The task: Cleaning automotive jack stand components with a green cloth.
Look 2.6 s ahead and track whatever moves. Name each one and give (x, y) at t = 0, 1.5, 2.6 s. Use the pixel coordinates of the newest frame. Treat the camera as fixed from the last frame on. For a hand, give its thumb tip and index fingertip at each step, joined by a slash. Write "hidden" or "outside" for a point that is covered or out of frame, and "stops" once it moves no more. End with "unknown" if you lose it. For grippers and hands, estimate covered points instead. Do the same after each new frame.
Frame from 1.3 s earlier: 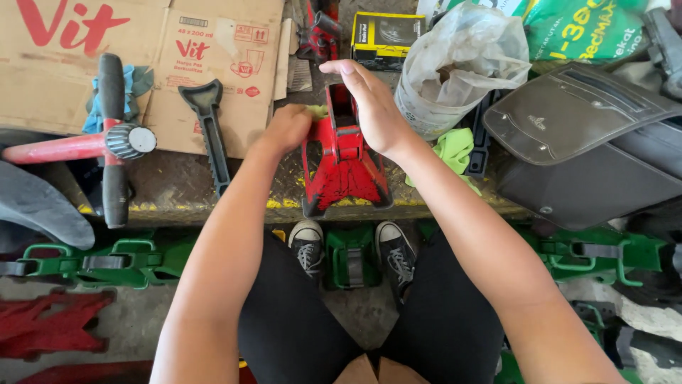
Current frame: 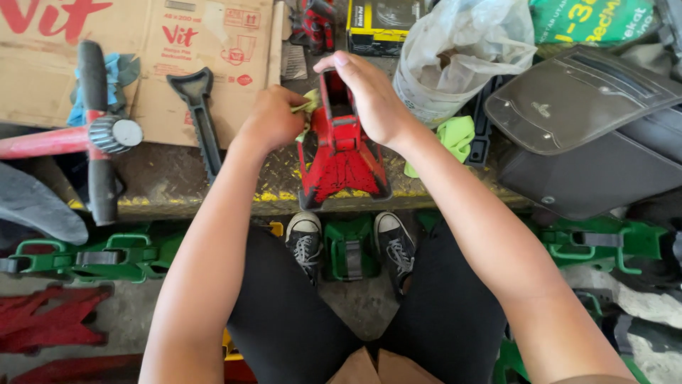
light green cleaning cloth: (308, 109) (315, 112) (314, 94)
left hand: (304, 112)/(312, 99) (312, 134)/(316, 88) (308, 97)/(309, 83)

